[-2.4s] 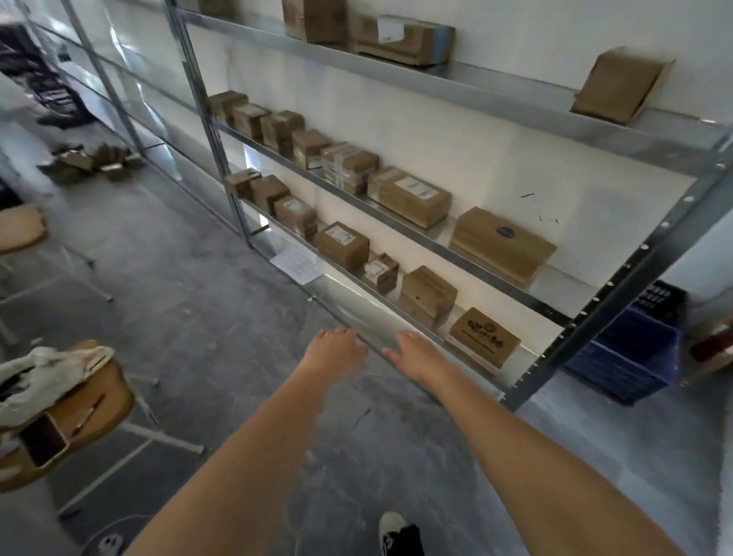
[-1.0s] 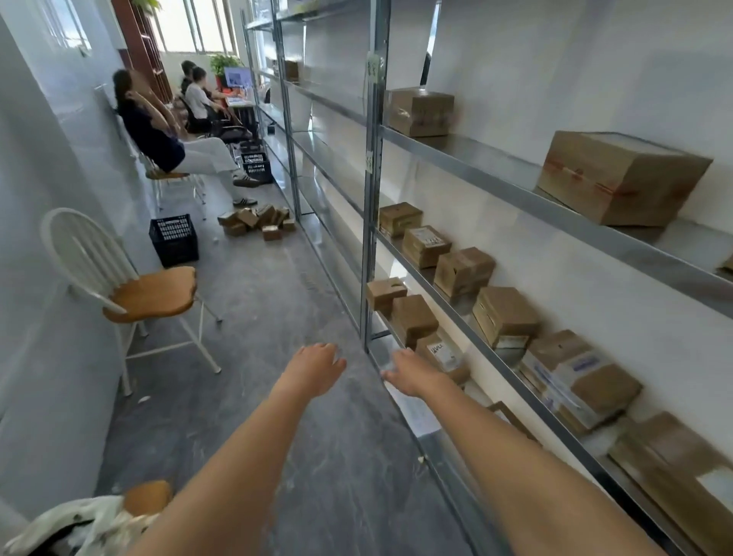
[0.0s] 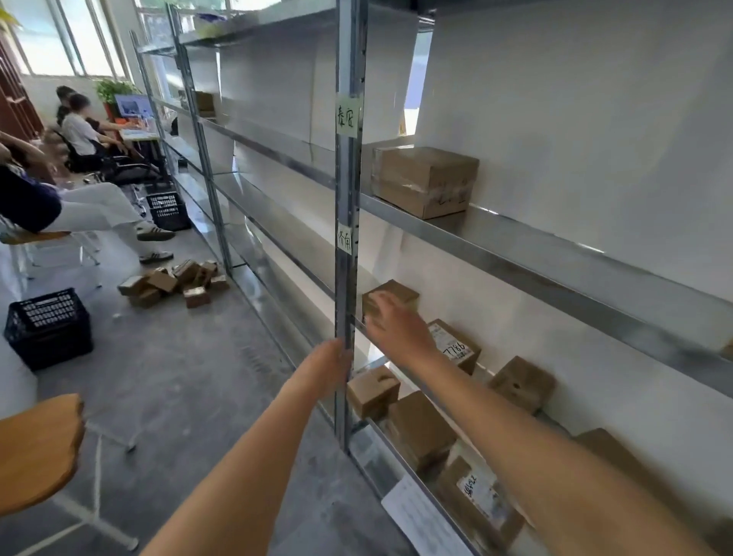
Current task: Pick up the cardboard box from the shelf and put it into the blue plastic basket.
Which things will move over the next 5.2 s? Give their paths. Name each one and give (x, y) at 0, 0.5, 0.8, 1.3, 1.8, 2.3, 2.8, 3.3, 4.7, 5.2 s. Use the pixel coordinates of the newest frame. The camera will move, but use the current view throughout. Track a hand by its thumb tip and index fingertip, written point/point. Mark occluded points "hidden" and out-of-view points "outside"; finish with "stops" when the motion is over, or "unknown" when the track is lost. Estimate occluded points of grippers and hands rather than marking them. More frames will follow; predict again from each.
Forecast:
large taped cardboard box: (424, 181) (424, 181) (420, 184) (433, 182) (441, 159) (448, 170) (456, 168) (438, 173) (422, 181) (422, 181)
left hand: (351, 351)/(350, 345) (368, 208)/(372, 199) (372, 168)/(374, 164) (376, 157)/(393, 160) (383, 159)/(399, 164) (389, 162)/(411, 162) (395, 162)/(414, 165) (382, 159)/(405, 163) (371, 253)/(375, 253) (383, 279)/(384, 299)
right hand: (367, 315)/(370, 291) (423, 198)/(450, 177) (414, 190)/(463, 178) (444, 184)/(459, 180) (454, 169)/(465, 161) (467, 162)/(481, 160) (477, 174)/(492, 176) (482, 175)/(470, 179) (424, 208)/(440, 205) (381, 292)/(396, 289)

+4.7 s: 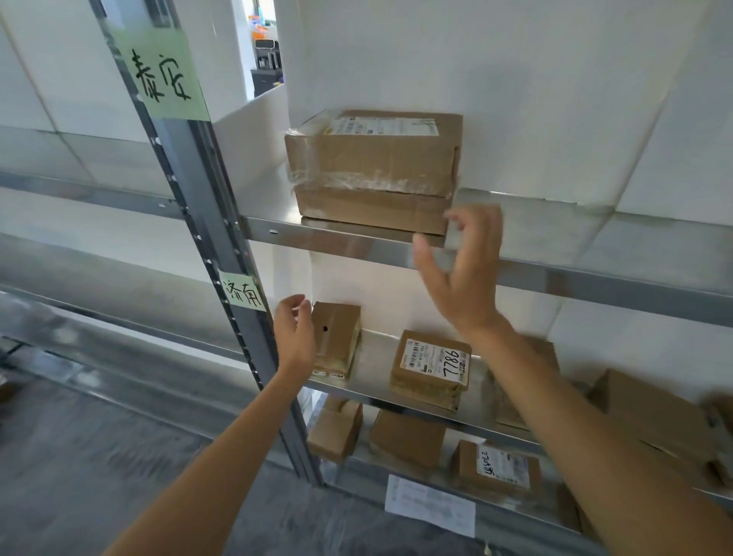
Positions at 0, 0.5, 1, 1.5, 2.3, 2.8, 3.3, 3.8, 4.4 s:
small cardboard box with pink note: (333, 339) (331, 335) (335, 335) (352, 331) (355, 336) (359, 315) (432, 363) (620, 519) outside
left hand: (305, 302)/(305, 295) (309, 310)/(315, 328) (302, 320)/(321, 333) (331, 328)/(344, 339) (320, 311)/(333, 313) (324, 301)/(331, 303) (402, 336)/(414, 334) (591, 462)/(599, 477) outside
right hand: (424, 229)/(446, 216) (330, 338)/(341, 320) (306, 352)/(351, 324) (361, 323)/(356, 328) (351, 333)/(376, 344) (375, 316)/(407, 328) (457, 365)/(459, 361) (689, 551)/(683, 548) outside

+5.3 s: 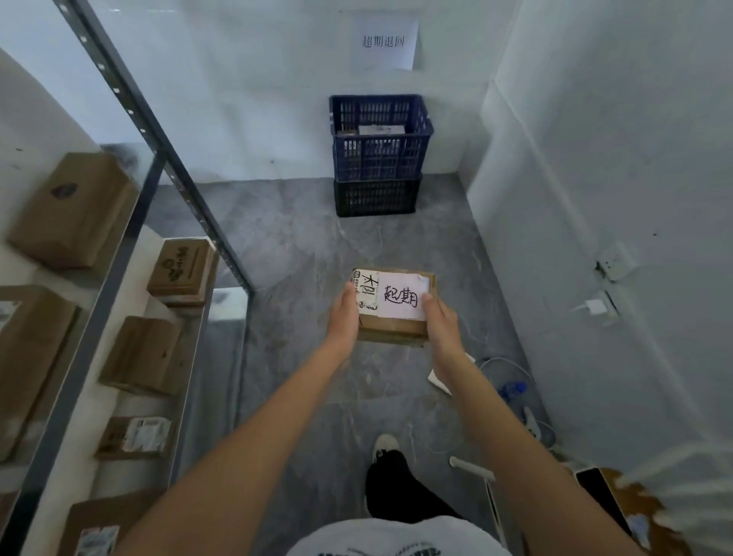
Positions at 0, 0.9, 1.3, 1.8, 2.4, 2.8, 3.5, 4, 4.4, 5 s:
small cardboard box with pink note: (393, 304) (392, 144) (407, 104) (396, 83) (384, 109) (376, 145) (372, 141) (372, 141) (372, 141) hidden
left hand: (350, 285)/(368, 290) (365, 131)/(380, 138) (387, 92)/(396, 101) (377, 76)/(381, 86) (368, 97)/(368, 115) (363, 133)/(364, 151) (373, 115)/(370, 120) (371, 81)/(363, 84) (333, 84)/(322, 89) (304, 134)/(292, 152)
right hand: (421, 290)/(415, 293) (418, 131)/(411, 149) (427, 88)/(419, 107) (412, 75)/(405, 80) (395, 101)/(390, 106) (387, 133)/(382, 140) (385, 113)/(386, 122) (377, 72)/(378, 79) (339, 82)/(335, 88) (294, 136)/(288, 147)

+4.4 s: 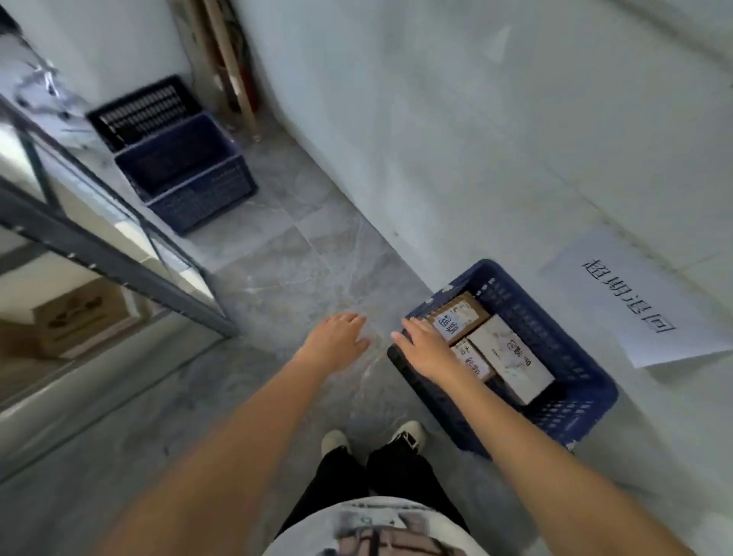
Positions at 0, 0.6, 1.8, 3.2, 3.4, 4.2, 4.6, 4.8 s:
left hand: (369, 335)/(363, 312) (43, 469)/(35, 455) outside unknown
right hand: (394, 331)/(404, 318) (92, 421)/(115, 401) outside outside unknown

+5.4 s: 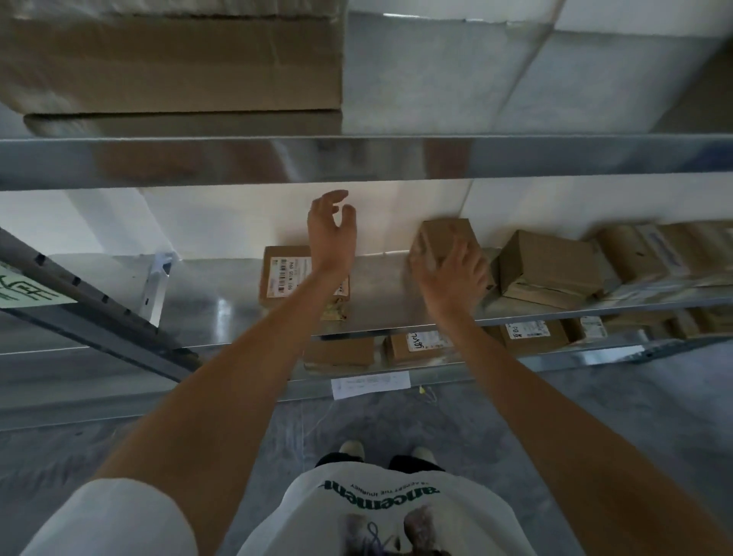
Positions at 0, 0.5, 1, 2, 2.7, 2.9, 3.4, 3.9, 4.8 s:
cardboard box with white note and barcode: (451, 254) (440, 273) (443, 270) (442, 265) (457, 280) (439, 268) (433, 247) (441, 245) (578, 326)
left hand: (344, 208)/(347, 195) (408, 244)/(397, 239) (400, 250)/(415, 256) (418, 259)/(422, 281) (450, 261)/(434, 265) (428, 260)/(410, 254) (402, 239)/(397, 252) (409, 231)/(419, 227) (568, 300)/(561, 289)
right hand: (418, 255)/(459, 240) (457, 302)/(470, 255) (481, 275)/(478, 279) (473, 229)/(490, 213) (453, 232)/(478, 241) (464, 233)/(457, 258) (483, 236)/(478, 241) (487, 246)/(481, 240) (647, 347)/(631, 339)

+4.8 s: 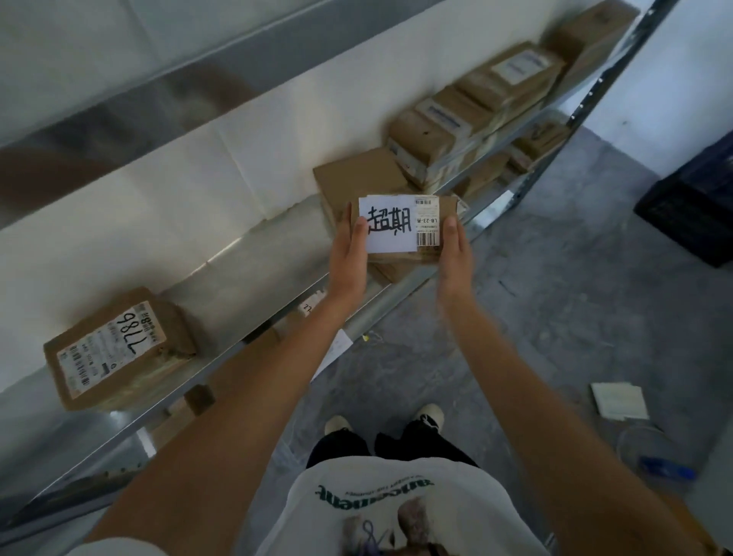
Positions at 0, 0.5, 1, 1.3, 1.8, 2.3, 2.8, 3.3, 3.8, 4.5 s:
cardboard box with white note and barcode: (403, 228) (553, 229) (618, 221) (664, 210) outside outside outside outside outside outside
left hand: (361, 220)/(359, 209) (523, 205)/(514, 199) (594, 185)/(591, 197) (638, 175)/(645, 190) outside outside outside outside outside outside
right hand: (446, 221)/(439, 218) (607, 226)/(584, 230) (656, 224)/(649, 231) (704, 219)/(696, 228) outside outside outside outside outside outside

